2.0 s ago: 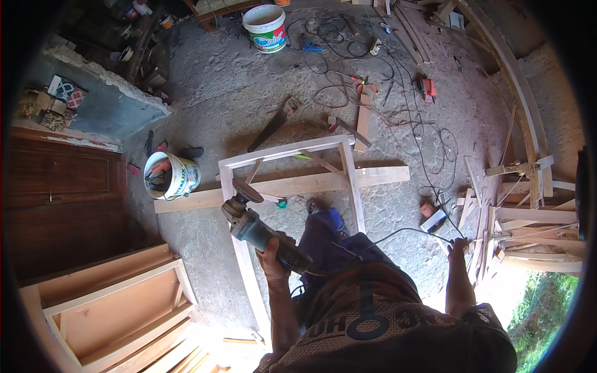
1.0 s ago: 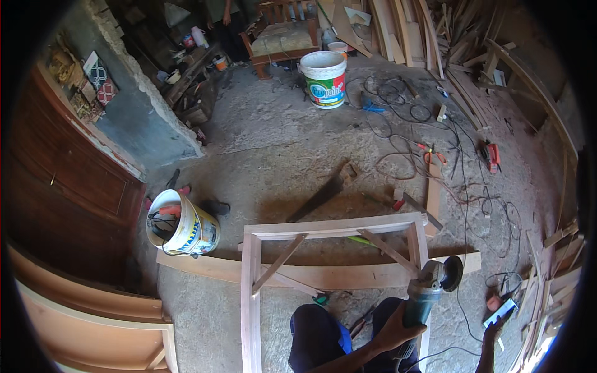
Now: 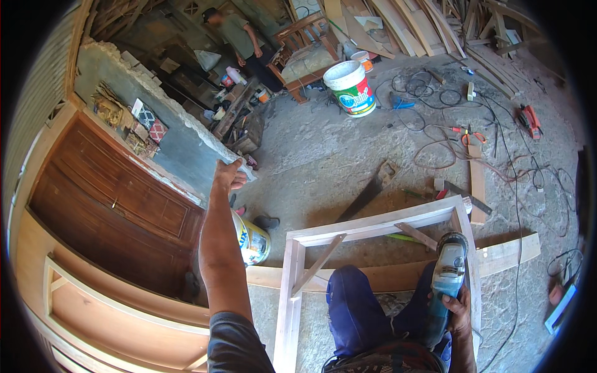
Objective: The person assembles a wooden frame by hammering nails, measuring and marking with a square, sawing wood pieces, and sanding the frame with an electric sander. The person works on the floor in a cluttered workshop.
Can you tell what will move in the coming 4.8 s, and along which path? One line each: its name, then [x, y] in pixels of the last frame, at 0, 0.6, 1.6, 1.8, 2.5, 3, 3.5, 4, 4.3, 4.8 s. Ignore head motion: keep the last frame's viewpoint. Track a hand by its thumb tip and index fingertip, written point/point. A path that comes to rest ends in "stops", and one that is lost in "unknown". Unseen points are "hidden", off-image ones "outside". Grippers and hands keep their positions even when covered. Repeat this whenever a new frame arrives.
teal angle grinder sander: [446, 284] [459, 262] [472, 266] [484, 271] [469, 253] [470, 256] [471, 254] [468, 256] [469, 254] [471, 249]
left hand: [242, 159]/[220, 162] [445, 308]/[443, 290] [449, 305]/[438, 302] [454, 308]/[444, 309] [447, 294]/[434, 298] [447, 298]/[430, 301] [448, 294]/[436, 297] [444, 295]/[433, 297] [445, 296]/[435, 298] [446, 292]/[439, 294]
right hand: [446, 297]/[443, 281] [472, 259]/[456, 256] [479, 254]/[484, 250] [483, 259]/[491, 256] [470, 242]/[472, 241] stops

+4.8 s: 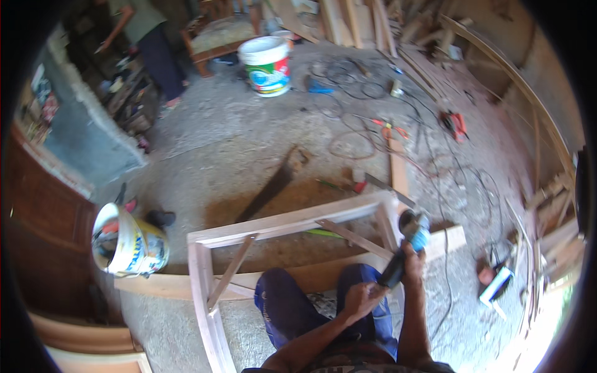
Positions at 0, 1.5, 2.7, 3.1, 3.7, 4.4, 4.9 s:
teal angle grinder sander: [407, 247] [396, 225] [386, 220] [351, 225] [270, 236] [207, 241] [208, 240]
left hand: [387, 290]/[377, 292] [394, 220]/[395, 225] [382, 219]/[385, 224] [344, 224]/[350, 227] [265, 239]/[277, 238] [199, 244]/[211, 239] [202, 243]/[209, 236]
right hand: [405, 244]/[407, 240] [391, 224]/[403, 223] [381, 224]/[394, 214] [345, 228]/[358, 217] [261, 242]/[278, 226] [203, 248]/[209, 228] [204, 246]/[207, 226]

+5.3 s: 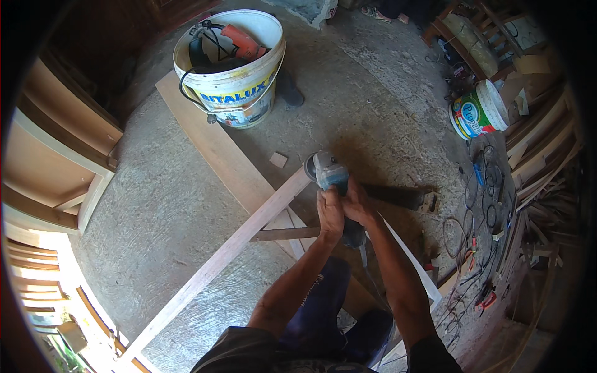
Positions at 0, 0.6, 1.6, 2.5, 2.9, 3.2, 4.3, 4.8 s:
teal angle grinder sander: [336, 186] [326, 190] [408, 282] [426, 302] [414, 318] [429, 298] [388, 255] [340, 194]
left hand: [330, 187]/[337, 189] [317, 183]/[329, 186] [407, 277]/[406, 279] [428, 295]/[419, 296] [418, 311]/[408, 310] [433, 292]/[422, 295] [382, 253]/[381, 257] [334, 193]/[342, 198]
right hand: [328, 193]/[345, 174] [317, 189]/[339, 178] [406, 283]/[419, 285] [429, 300]/[424, 310] [418, 313]/[410, 324] [432, 294]/[426, 305] [386, 259]/[399, 256] [333, 197]/[353, 185]

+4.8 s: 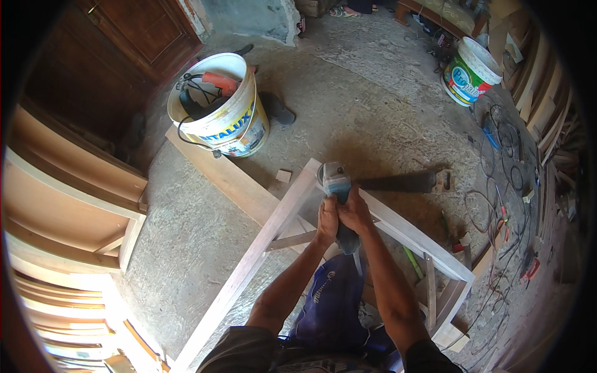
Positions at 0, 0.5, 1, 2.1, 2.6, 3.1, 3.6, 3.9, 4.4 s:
teal angle grinder sander: [339, 194] [290, 237] [305, 200] [344, 169] [426, 235] [483, 289] [477, 302] [469, 316] [448, 364]
left hand: [331, 195]/[343, 197] [286, 246]/[297, 236] [246, 254]/[249, 262] [243, 257]/[247, 267] [237, 252]/[239, 259] [221, 242]/[217, 246] [222, 231]/[217, 228] [222, 233]/[216, 228] [356, 260]/[359, 250]
right hand: [331, 198]/[350, 183] [289, 251]/[294, 220] [295, 211]/[305, 176] [328, 149]/[337, 161] [417, 211]/[416, 214] [488, 273]/[479, 278] [490, 291]/[478, 290] [483, 307]/[471, 305] [461, 362]/[452, 356]

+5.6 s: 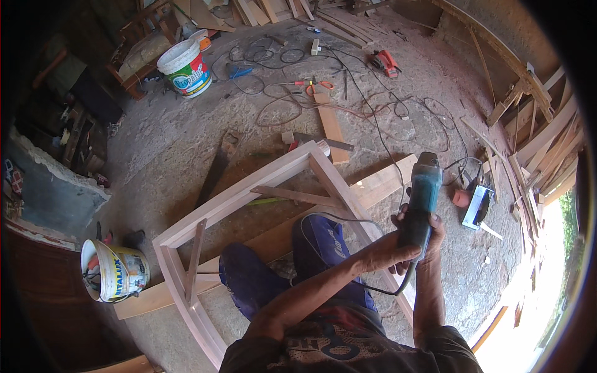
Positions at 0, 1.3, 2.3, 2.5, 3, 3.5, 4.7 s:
teal angle grinder sander: [422, 203] [419, 230] hidden hidden hidden hidden [422, 242]
green-handled hammer: [266, 200] [266, 200] [266, 200] [258, 214] [250, 212] [271, 229] [351, 253]
left hand: [418, 251]/[414, 252] [220, 275]/[224, 276] [227, 353]/[212, 359] [243, 362]/[224, 367] outside outside [193, 294]/[185, 289]
right hand: [431, 212]/[407, 197] [411, 244]/[425, 232] [290, 223]/[282, 213] [269, 216]/[257, 200] [271, 208]/[254, 198] [292, 230]/[284, 220] [343, 253]/[345, 249]

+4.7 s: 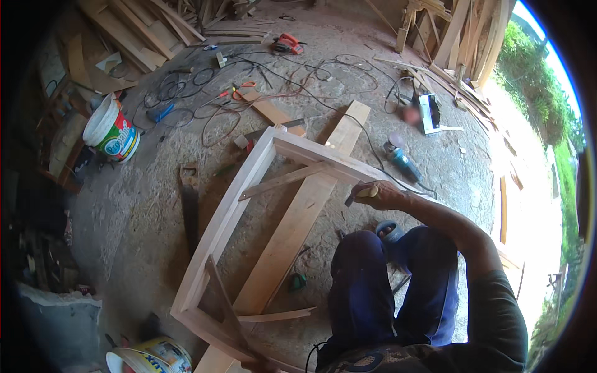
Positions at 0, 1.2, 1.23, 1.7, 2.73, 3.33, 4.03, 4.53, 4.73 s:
green-handled hammer: [363, 193] [496, 274] [494, 275] [482, 276] [490, 313] [481, 339] [503, 285] [505, 276] [506, 275]
left hand: [245, 341]/[233, 342] [313, 231]/[304, 220] [319, 234]/[310, 223] [366, 242]/[360, 233] [455, 196]/[449, 188] [481, 224]/[484, 213] [495, 255]/[493, 245] stops
right hand: [356, 199]/[353, 196] [494, 276]/[483, 272] [495, 272]/[484, 268] [477, 278]/[482, 264] [482, 316]/[482, 313] [478, 338]/[476, 335] [498, 288]/[495, 285] [502, 275]/[500, 274] [502, 274]/[500, 272]

